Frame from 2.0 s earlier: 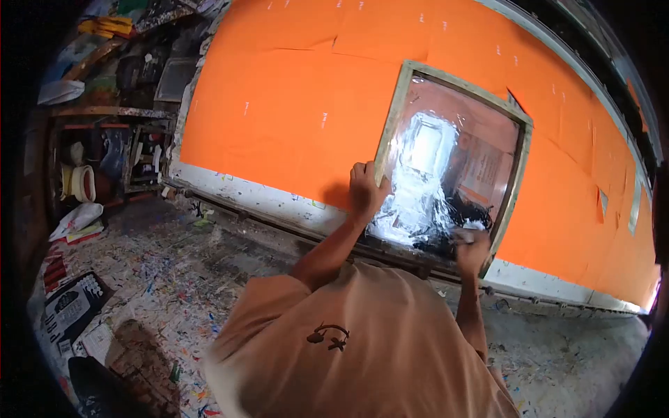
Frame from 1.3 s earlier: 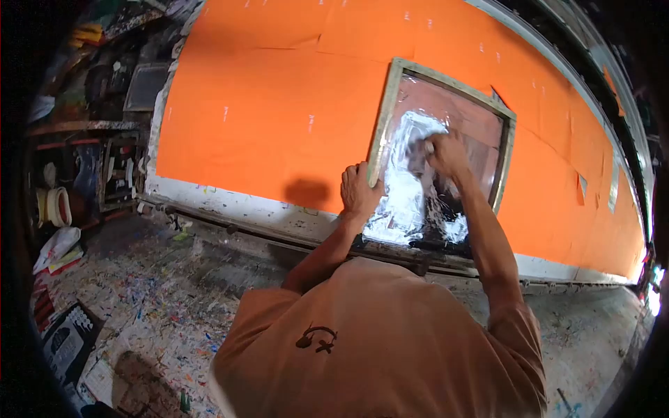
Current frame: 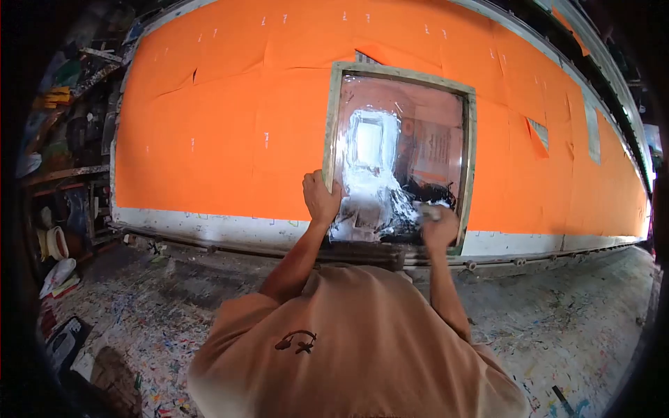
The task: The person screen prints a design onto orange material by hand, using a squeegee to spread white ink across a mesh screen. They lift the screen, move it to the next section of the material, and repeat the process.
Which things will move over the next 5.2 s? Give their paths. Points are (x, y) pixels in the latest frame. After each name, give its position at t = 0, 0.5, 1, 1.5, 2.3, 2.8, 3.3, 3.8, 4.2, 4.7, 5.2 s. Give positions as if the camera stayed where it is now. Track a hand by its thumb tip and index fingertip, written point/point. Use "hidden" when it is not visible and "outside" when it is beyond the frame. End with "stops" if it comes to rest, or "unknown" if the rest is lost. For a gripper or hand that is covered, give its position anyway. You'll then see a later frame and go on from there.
wooden-framed mesh printing screen: (398, 159) (396, 149) (399, 155) (485, 167) (480, 164) (482, 169) (484, 176) (486, 174) (483, 165) (484, 167) (492, 169)
small wooden squeegee: (430, 211) (368, 180) (388, 193) (519, 209) (461, 137) (462, 154) (519, 213) (520, 217) (474, 180) (467, 173) (517, 204)
left hand: (335, 182)/(322, 174) (339, 181)/(326, 175) (338, 178)/(322, 171) (435, 182)/(421, 174) (429, 190)/(417, 180) (435, 189)/(422, 179) (438, 185)/(426, 175) (433, 189)/(423, 180) (438, 188)/(423, 178) (438, 187)/(427, 177) (451, 183)/(442, 175)
right hand: (430, 214)/(433, 207) (372, 180)/(365, 170) (393, 198)/(390, 186) (523, 209)/(522, 211) (463, 144)/(459, 135) (463, 158)/(462, 150) (523, 212)/(521, 210) (521, 217)/(521, 208) (481, 185)/(479, 179) (470, 172)/(466, 170) (516, 203)/(519, 190)

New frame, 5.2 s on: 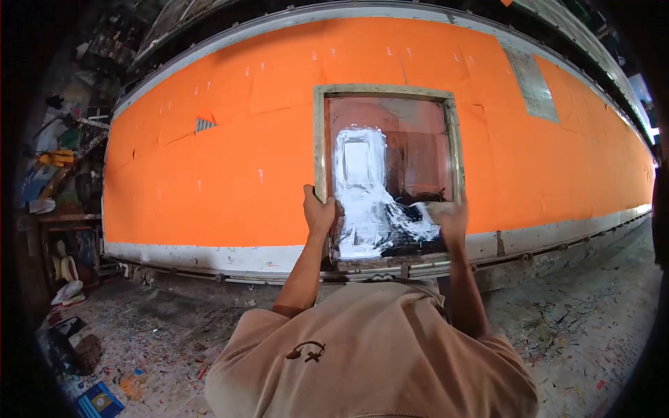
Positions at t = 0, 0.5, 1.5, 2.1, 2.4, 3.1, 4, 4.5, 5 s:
wooden-framed mesh printing screen: (390, 173) (462, 171) (451, 160) (476, 162) (519, 166) (513, 165) (521, 171) (554, 172) (551, 170)
small wooden squeegee: (440, 210) (508, 216) (440, 180) (517, 209) (550, 198) (511, 188) (541, 196) (573, 204) (553, 191)
left hand: (334, 196)/(322, 189) (409, 197)/(397, 188) (411, 199)/(399, 192) (437, 183)/(424, 179) (484, 186)/(473, 181) (481, 196)/(470, 187) (490, 192)/(482, 185) (531, 191)/(526, 186) (528, 193)/(521, 185)
right hand: (437, 210)/(442, 193) (514, 214)/(511, 208) (444, 178)/(439, 175) (525, 202)/(521, 201) (556, 196)/(551, 199) (518, 188)/(514, 182) (544, 196)/(542, 189) (578, 201)/(575, 205) (557, 192)/(555, 187)

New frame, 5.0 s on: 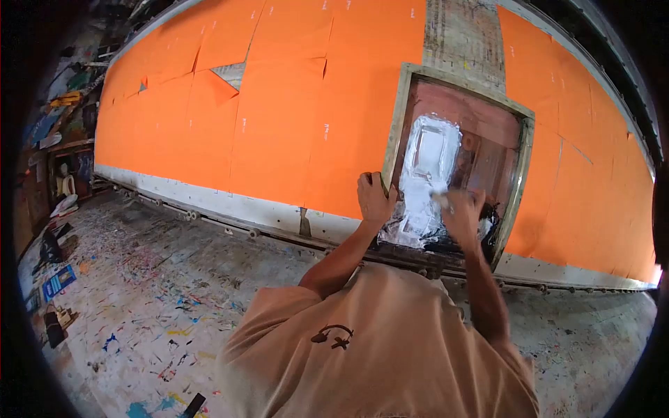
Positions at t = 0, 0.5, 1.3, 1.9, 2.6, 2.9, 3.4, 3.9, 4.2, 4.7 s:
wooden-framed mesh printing screen: (456, 166) (453, 164) (521, 185) (524, 186) (522, 187) (521, 190) (551, 206) (550, 208) (551, 203) (552, 202)
small wooden squeegee: (442, 200) (425, 176) (547, 225) (534, 241) (504, 183) (506, 207) (567, 238) (553, 243) (556, 185) (548, 179)
left hand: (392, 186)/(377, 170) (391, 187)/(378, 172) (472, 189)/(461, 176) (471, 203)/(462, 191) (470, 206)/(461, 192) (475, 203)/(463, 190) (521, 210)/(513, 199) (516, 217)/(511, 206) stops
right hand: (450, 203)/(450, 194) (433, 175)/(427, 169) (554, 226)/(551, 231) (533, 242)/(538, 235) (508, 188)/(503, 182) (510, 212)/(508, 203) (572, 238)/(569, 237) (555, 244)/(557, 238) (555, 194)/(555, 190) (548, 188)/(546, 186)

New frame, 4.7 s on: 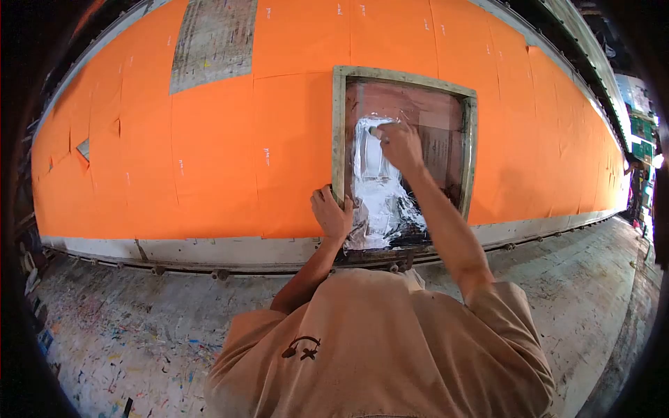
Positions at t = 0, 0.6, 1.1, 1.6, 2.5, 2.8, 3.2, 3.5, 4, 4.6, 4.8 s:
wooden-framed mesh printing screen: (403, 161) (408, 167) (475, 166) (470, 168) (479, 169) (485, 174) (521, 172) (520, 175) (523, 170) stops
small wooden squeegee: (377, 133) (379, 176) (506, 196) (492, 213) (463, 152) (500, 203) (536, 198) (536, 209) (514, 153) (516, 154) (512, 174)
left hand: (346, 198)/(328, 186) (347, 196)/(331, 185) (429, 183)/(415, 172) (427, 191)/(417, 181) (437, 186)/(425, 180) (447, 187)/(437, 181) (497, 184)/(487, 173) (487, 187)/(482, 178) (491, 190)/(482, 182) stops
right hand: (380, 145)/(378, 142) (384, 183)/(378, 173) (514, 194)/(508, 198) (494, 212)/(495, 207) (467, 158)/(463, 150) (501, 205)/(502, 198) (542, 198)/(537, 197) (540, 210)/(536, 203) (516, 159)/(513, 155) (519, 162)/(515, 157) (513, 177)/(511, 172)

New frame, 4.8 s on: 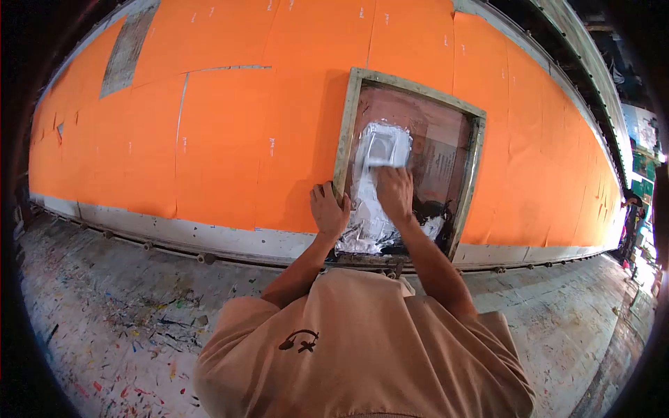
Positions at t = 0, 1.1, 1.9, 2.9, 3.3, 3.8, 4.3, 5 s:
wooden-framed mesh printing screen: (408, 166) (482, 191) (480, 183) (512, 191) (522, 200) (523, 196) (521, 197) (546, 206)
small wooden squeegee: (379, 172) (509, 224) (463, 163) (528, 225) (531, 240) (518, 182) (518, 182) (557, 228)
left hand: (344, 195)/(329, 183) (438, 197)/(423, 182) (429, 204)/(417, 192) (476, 199)/(468, 189) (484, 212)/(480, 203) (488, 213)/(482, 202) (487, 212)/(482, 202) (521, 208)/(514, 198)
right hand: (380, 177)/(377, 169) (516, 222)/(511, 224) (464, 169)/(461, 163) (536, 222)/(531, 221) (538, 239)/(532, 236) (519, 185)/(516, 179) (520, 187)/(515, 181) (561, 227)/(556, 228)

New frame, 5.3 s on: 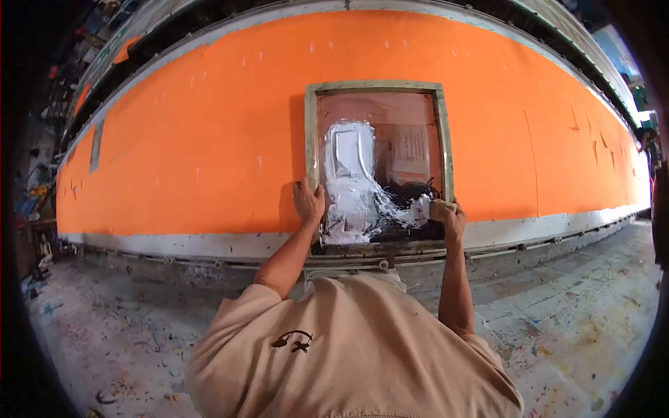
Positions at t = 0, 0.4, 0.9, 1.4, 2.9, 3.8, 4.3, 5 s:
wooden-framed mesh printing screen: (378, 164) (374, 156) (373, 155) (387, 159) (456, 156) (513, 165) stops
small wooden squeegee: (440, 210) (353, 163) (346, 155) (443, 200) (434, 143) (546, 198) (516, 191) (497, 149)
left hand: (319, 185)/(304, 175) (321, 188)/(304, 179) (322, 190)/(306, 180) (328, 184)/(317, 176) (408, 186)/(393, 177) (476, 179)/(463, 171) (476, 186)/(463, 179) (476, 186)/(465, 177)
right hand: (447, 205)/(443, 201) (358, 169)/(353, 163) (348, 158)/(346, 155) (444, 195)/(444, 194) (439, 143)/(431, 142) (550, 196)/(547, 194) (517, 192)/(516, 190) (500, 154)/(496, 149)

